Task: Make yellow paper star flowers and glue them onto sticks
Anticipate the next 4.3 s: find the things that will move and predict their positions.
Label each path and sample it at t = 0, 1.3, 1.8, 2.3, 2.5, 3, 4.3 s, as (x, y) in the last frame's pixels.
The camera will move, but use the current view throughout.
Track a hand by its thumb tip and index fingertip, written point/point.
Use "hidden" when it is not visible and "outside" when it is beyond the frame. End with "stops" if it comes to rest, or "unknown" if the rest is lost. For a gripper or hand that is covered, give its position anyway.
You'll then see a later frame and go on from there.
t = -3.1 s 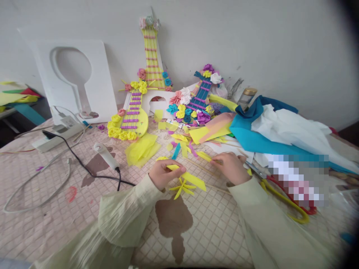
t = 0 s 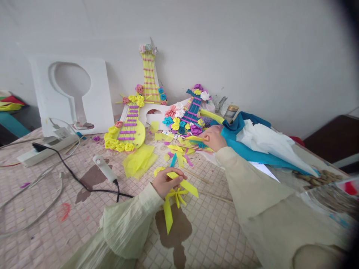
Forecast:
folded yellow paper strip: (184, 184) (188, 179) (210, 168) (210, 168) (203, 167) hidden (208, 167)
left hand: (186, 178)/(182, 177) (182, 176)/(180, 176) (172, 167)/(172, 166) (147, 157)/(148, 155) (146, 165)/(144, 158) (142, 166)/(142, 158) (165, 163)/(165, 163)
right hand: (204, 140)/(204, 139) (193, 183)/(191, 185) (217, 170)/(216, 172) (207, 160)/(206, 162) (196, 157)/(194, 158) (200, 166)/(198, 165) (207, 163)/(204, 155)

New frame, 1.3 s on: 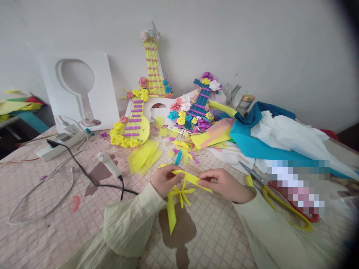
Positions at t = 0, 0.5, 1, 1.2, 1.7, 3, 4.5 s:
folded yellow paper strip: (192, 179) (219, 166) (218, 167) (210, 166) hidden (216, 167) (216, 167)
folded yellow paper strip: hidden hidden hidden hidden (150, 151) (144, 156) (194, 177)
left hand: (186, 175)/(184, 174) (176, 165)/(176, 164) (150, 153)/(152, 152) (150, 161)/(148, 154) (147, 162)/(146, 154) (167, 162)/(168, 161) (195, 192)/(191, 175)
right hand: (198, 183)/(196, 185) (226, 169)/(226, 171) (214, 158)/(214, 159) (201, 155)/(200, 156) (207, 165)/(204, 163) (215, 162)/(211, 153) (209, 181)/(204, 180)

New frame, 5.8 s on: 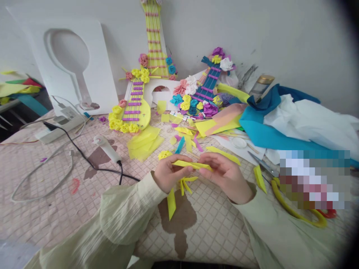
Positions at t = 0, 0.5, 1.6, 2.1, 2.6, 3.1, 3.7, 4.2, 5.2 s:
folded yellow paper strip: (171, 203) (171, 203) (171, 203) (171, 203) (176, 195) (195, 184) (193, 184) stops
folded yellow paper strip: (192, 164) (193, 167) (201, 181) (203, 174) (204, 172) (201, 174) (203, 184) (201, 186) (194, 186)
left hand: (194, 169)/(191, 163) (192, 167)/(191, 162) (191, 169)/(189, 166) (166, 151)/(166, 150) (164, 188)/(165, 185) (192, 168)/(185, 166) (194, 168)/(190, 168) stops
right hand: (202, 170)/(202, 160) (199, 172)/(197, 170) (197, 177)/(199, 181) (199, 172)/(202, 176) (201, 169)/(204, 175) (200, 171)/(198, 175) (199, 175)/(197, 177) (197, 176)/(197, 174) (196, 179)/(196, 182)

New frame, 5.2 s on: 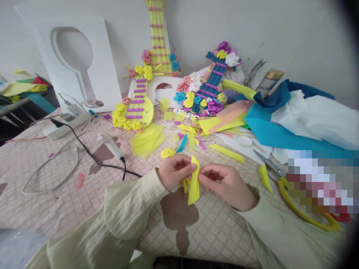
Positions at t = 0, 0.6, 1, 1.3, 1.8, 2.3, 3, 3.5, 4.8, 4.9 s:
folded yellow paper strip: (194, 181) (191, 178) (193, 173) (194, 173) (194, 174) (190, 165) (196, 167) (219, 148) (225, 160) (225, 160)
folded yellow paper strip: (197, 184) (192, 179) (194, 173) (194, 174) (194, 175) (191, 166) (196, 168) (219, 147) (225, 160) (225, 160)
left hand: (199, 167)/(194, 167) (193, 158)/(189, 161) (202, 167)/(195, 172) (200, 166)/(196, 171) (201, 167)/(194, 171) (193, 159)/(191, 163) (193, 161)/(192, 156) (188, 157)/(186, 150) (145, 139)/(147, 136) (147, 137)/(149, 134)
right hand: (199, 177)/(198, 180) (194, 185)/(192, 188) (196, 185)/(193, 184) (196, 188)/(194, 186) (198, 191)/(194, 186) (197, 177)/(192, 163) (202, 171)/(198, 169) (227, 152)/(222, 150) (234, 143)/(231, 140) (232, 144)/(229, 141)

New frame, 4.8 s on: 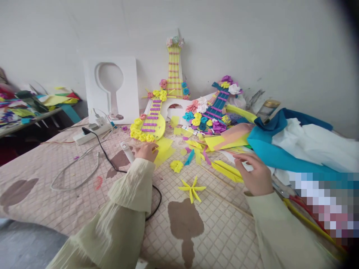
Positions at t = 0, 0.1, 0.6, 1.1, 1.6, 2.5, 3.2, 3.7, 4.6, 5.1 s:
folded yellow paper strip: (163, 149) (163, 149) (206, 176) (206, 175) (206, 176) (214, 175) (209, 170) (208, 174) (213, 177) (221, 182)
left hand: (157, 150)/(159, 148) (160, 148)/(161, 146) (205, 177)/(204, 175) (201, 179)/(203, 178) (207, 181)/(205, 181) (208, 184)/(210, 184) (200, 173)/(198, 175) (196, 170)/(193, 174) (160, 154)/(158, 149) (159, 147)/(159, 148)
right hand: (237, 160)/(234, 157) (235, 161)/(232, 158) (202, 177)/(206, 186) (205, 177)/(212, 189) (209, 181)/(205, 172) (212, 177)/(209, 175) (222, 169)/(220, 165) (219, 174)/(216, 176) (223, 177)/(223, 180) (228, 167)/(225, 163)

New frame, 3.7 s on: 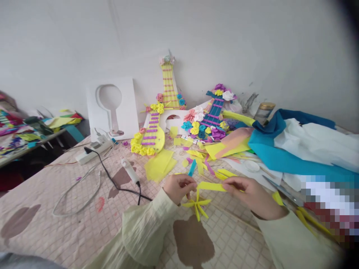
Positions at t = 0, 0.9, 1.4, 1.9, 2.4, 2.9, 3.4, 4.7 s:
folded yellow paper strip: (211, 187) (218, 189) (226, 195) stops
yellow paper sheet: (160, 164) (164, 161) (164, 161) (208, 190) (209, 177) (213, 180) (222, 179) (211, 176)
left hand: (198, 183)/(196, 187) (161, 167)/(159, 162) (159, 161)/(159, 162) (190, 181)/(187, 181) (193, 176)/(188, 174) (197, 178)/(192, 174) (196, 174)/(197, 173) (195, 181)/(199, 176)
right hand: (223, 185)/(221, 188) (228, 188)/(229, 191) (231, 178)/(228, 173) (233, 178)/(217, 187) (236, 173)/(227, 170) (231, 179)/(230, 179) (235, 180)/(237, 177) (236, 182)/(229, 170)

